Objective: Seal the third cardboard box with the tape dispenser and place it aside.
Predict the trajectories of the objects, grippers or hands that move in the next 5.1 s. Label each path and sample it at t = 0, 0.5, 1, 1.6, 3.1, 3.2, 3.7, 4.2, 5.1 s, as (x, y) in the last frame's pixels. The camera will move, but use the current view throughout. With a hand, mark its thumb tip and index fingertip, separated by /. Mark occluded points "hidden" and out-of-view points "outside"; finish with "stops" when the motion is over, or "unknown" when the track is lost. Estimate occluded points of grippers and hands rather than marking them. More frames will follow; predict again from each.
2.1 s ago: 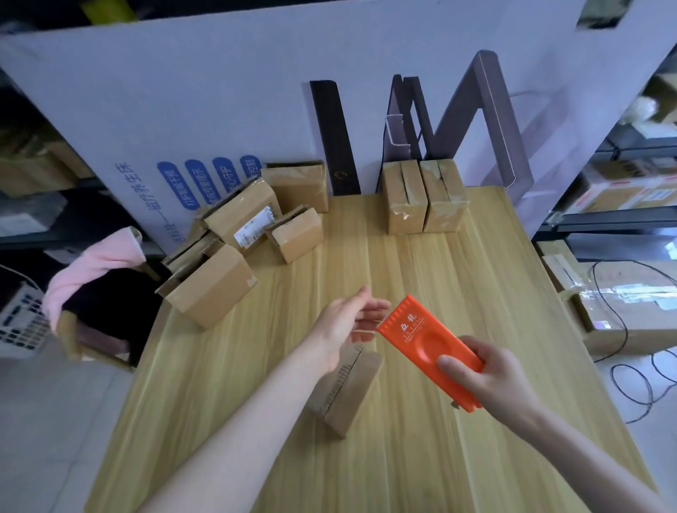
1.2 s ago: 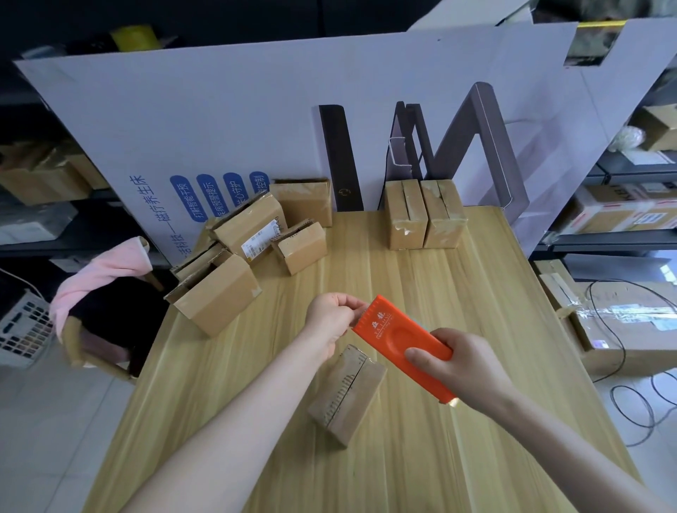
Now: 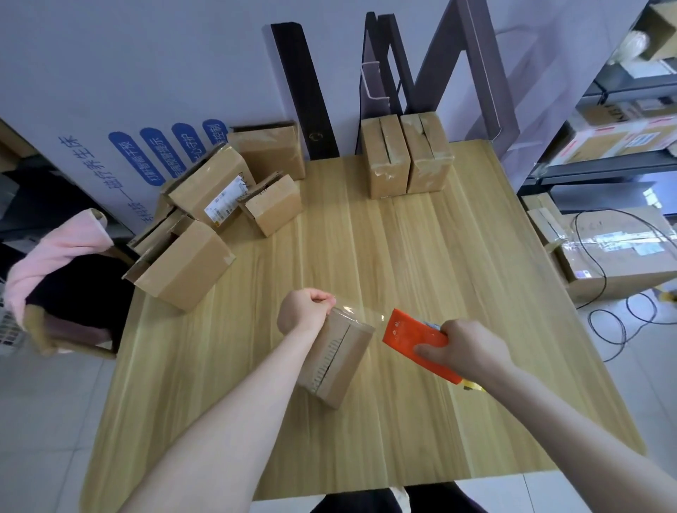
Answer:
orange tape dispenser: (421, 344) (398, 335) (377, 322) (387, 291) (389, 297) (390, 297) (390, 298) (437, 299) (398, 304)
narrow cardboard box with lettering: (336, 358) (340, 360) (339, 364) (367, 343) (373, 348) (374, 348) (371, 346) (351, 336) (333, 357)
left hand: (334, 297)/(332, 300) (319, 312)/(311, 301) (320, 319)/(323, 314) (333, 342)/(333, 351) (344, 306)/(350, 312) (345, 307)/(353, 314) (346, 295)/(356, 288) (340, 323)/(327, 311) (340, 269)/(342, 271)
right hand: (418, 344)/(442, 347) (399, 337)/(421, 340) (369, 314)/(390, 325) (386, 291)/(397, 312) (386, 299)/(394, 310) (388, 300)/(397, 314) (390, 301)/(394, 313) (451, 278)/(436, 295) (398, 301)/(407, 314)

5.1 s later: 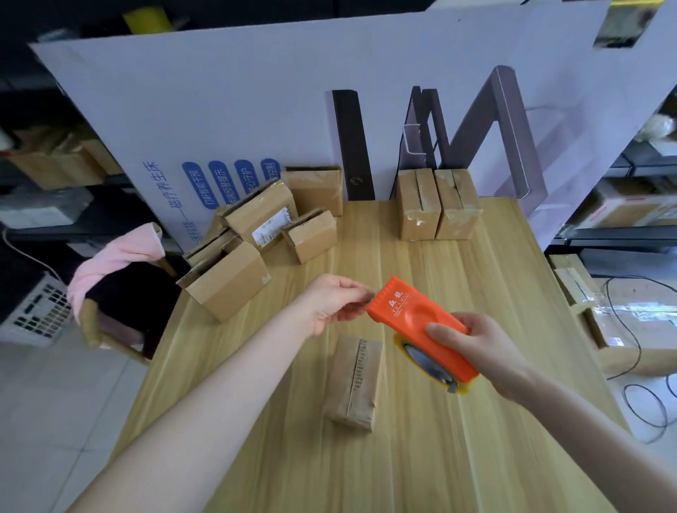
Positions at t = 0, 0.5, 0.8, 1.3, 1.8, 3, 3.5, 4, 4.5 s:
orange tape dispenser: (423, 331) (405, 330) (457, 356) (431, 347) (410, 351) (412, 319) (389, 327) (413, 319) (414, 319)
narrow cardboard box with lettering: (353, 382) (353, 382) (353, 382) (353, 382) (353, 382) (386, 372) (379, 375) (388, 377) (387, 378)
left hand: (372, 294)/(374, 297) (354, 300)/(363, 298) (317, 302)/(317, 304) (324, 324)/(324, 324) (336, 337)/(340, 337) (361, 368)/(349, 379) (364, 324)/(360, 335) (361, 335)/(371, 343) (361, 330)/(375, 345)
right hand: (424, 327)/(430, 341) (403, 334)/(423, 343) (452, 358)/(475, 364) (427, 347)/(452, 351) (411, 349)/(433, 353) (411, 312)/(418, 336) (387, 330)/(403, 348) (412, 317)/(414, 330) (413, 317)/(414, 336)

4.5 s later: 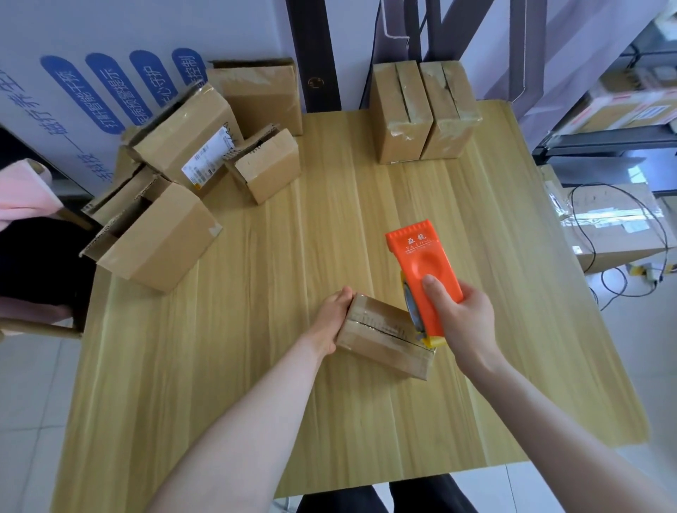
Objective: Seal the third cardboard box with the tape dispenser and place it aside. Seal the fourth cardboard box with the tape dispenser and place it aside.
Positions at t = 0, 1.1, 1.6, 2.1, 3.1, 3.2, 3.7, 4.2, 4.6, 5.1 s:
orange tape dispenser: (425, 276) (461, 268) (464, 188) (466, 183) (474, 196) (474, 194) (445, 207) (443, 242) (458, 289) (454, 299)
narrow cardboard box with lettering: (385, 336) (350, 240) (351, 131) (360, 102) (360, 115) stops
small cardboard box with black print: (264, 163) (264, 163) (264, 163) (264, 163) (264, 163) (264, 163) (274, 161) (360, 280) (372, 309) (371, 314)
left hand: (348, 284)/(366, 299) (371, 277)/(357, 247) (379, 150)/(361, 125) (411, 123)/(372, 95) (386, 140)/(409, 88) (395, 144)/(411, 81) (285, 177)/(260, 135) (370, 319)/(372, 256) (381, 349)/(388, 285) (396, 225)/(412, 242)
right hand: (425, 275)/(425, 296) (465, 268)/(460, 287) (463, 190)/(458, 205) (465, 185)/(462, 196) (472, 200)/(471, 206) (472, 197)/(470, 204) (446, 211)/(443, 220) (448, 242)/(440, 259) (463, 290)/(455, 305) (468, 317)/(462, 311)

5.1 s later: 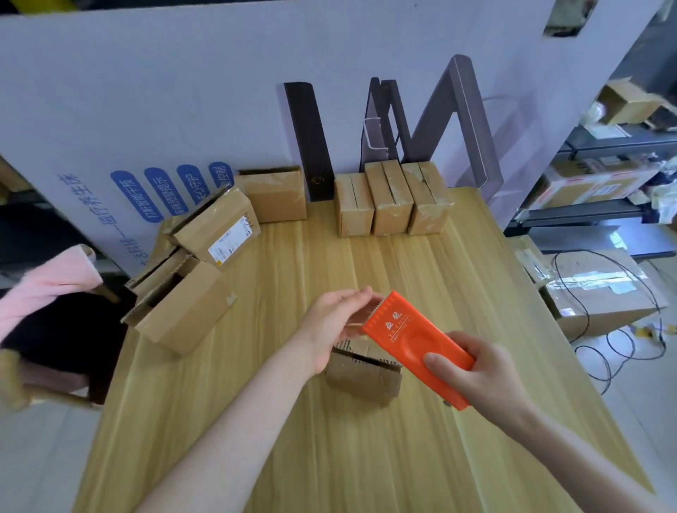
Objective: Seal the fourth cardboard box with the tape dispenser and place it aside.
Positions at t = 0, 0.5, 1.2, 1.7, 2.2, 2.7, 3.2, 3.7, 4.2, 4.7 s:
orange tape dispenser: (417, 345) (396, 331) (467, 383) (454, 385) (445, 385) (443, 386) (439, 391) (428, 392) (429, 387) (432, 361)
small cardboard box with black print: (364, 370) (364, 370) (364, 370) (364, 370) (364, 370) (369, 368) (359, 365) (359, 365) (356, 367) (352, 401)
left hand: (372, 290)/(385, 302) (348, 296)/(352, 294) (321, 332)/(322, 335) (317, 338)/(319, 340) (326, 347)/(325, 347) (345, 341)/(344, 350) (394, 346)/(383, 358) (393, 347)/(382, 360) (383, 359)/(389, 346) (351, 328)/(349, 327)
right hand: (425, 358)/(426, 356) (398, 339)/(415, 345) (461, 384)/(480, 387) (442, 379)/(467, 387) (436, 381)/(459, 384) (435, 381)/(456, 387) (437, 391)/(454, 397) (425, 388)/(450, 396) (431, 383)/(448, 388) (437, 371)/(444, 372)

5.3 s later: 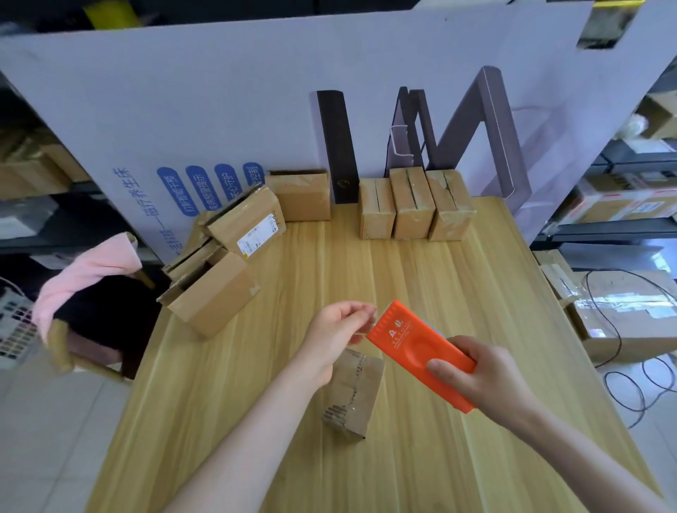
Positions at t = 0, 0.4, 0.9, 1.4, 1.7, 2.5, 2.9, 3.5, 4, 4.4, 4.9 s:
orange tape dispenser: (421, 351) (404, 340) (420, 346) (450, 377) (431, 378) (403, 361) (416, 335) (401, 339) (406, 335) (403, 339) (427, 332)
small cardboard box with black print: (353, 393) (353, 393) (353, 393) (353, 393) (353, 393) (366, 393) (383, 384) (378, 385) (382, 386) (382, 390) (387, 390)
left hand: (372, 310)/(377, 313) (365, 307)/(360, 303) (351, 323)/(356, 309) (340, 341)/(340, 334) (338, 349)/(340, 344) (347, 358)/(344, 354) (349, 373)/(347, 384) (356, 340)/(352, 347) (354, 346)/(364, 364) (352, 357)/(362, 363) (381, 358)/(392, 337)
right hand: (423, 365)/(440, 367) (406, 353)/(420, 350) (422, 354)/(441, 355) (444, 378)/(467, 379) (428, 375)/(449, 378) (400, 359)/(406, 355) (417, 337)/(435, 351) (402, 337)/(407, 351) (407, 332)/(410, 345) (405, 340)/(408, 352) (431, 332)/(429, 353)

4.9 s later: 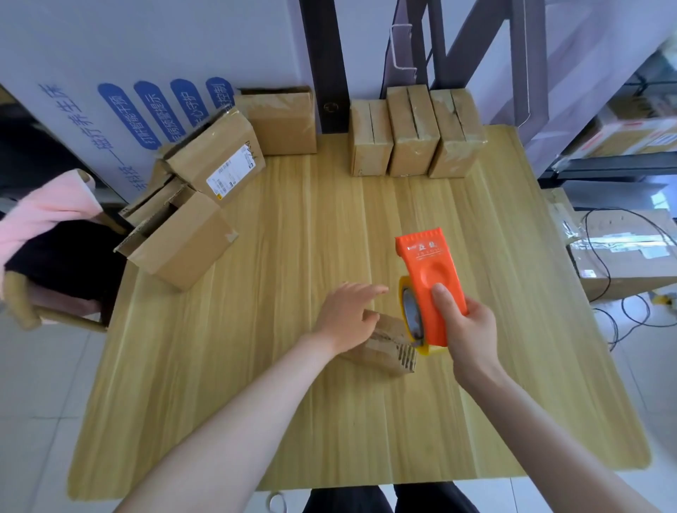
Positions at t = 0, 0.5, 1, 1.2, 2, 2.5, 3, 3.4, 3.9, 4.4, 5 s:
orange tape dispenser: (431, 285) (422, 311) (420, 295) (413, 293) (409, 285) (411, 286) (447, 327) (425, 325) (412, 319) (410, 301) (390, 281)
small cardboard box with black print: (381, 343) (354, 347) (350, 347) (350, 347) (350, 347) (350, 347) (350, 347) (350, 347) (361, 347) (374, 330) (378, 326)
left hand: (375, 310)/(387, 287) (345, 306)/(337, 296) (366, 245)/(370, 239) (363, 250)/(361, 244) (360, 245)/(357, 242) (332, 250)/(338, 243) (333, 288)/(334, 284) (337, 296)/(340, 297) (335, 308)/(334, 304) (334, 321)/(334, 327) (346, 296)/(339, 295)
right hand: (434, 285)/(431, 308) (426, 318)/(426, 323) (423, 308)/(432, 308) (416, 307)/(429, 305) (413, 299)/(441, 299) (410, 294)/(433, 293) (443, 326)/(466, 327) (423, 326)/(448, 328) (412, 321)/(431, 325) (411, 302)/(426, 299) (390, 283)/(401, 301)

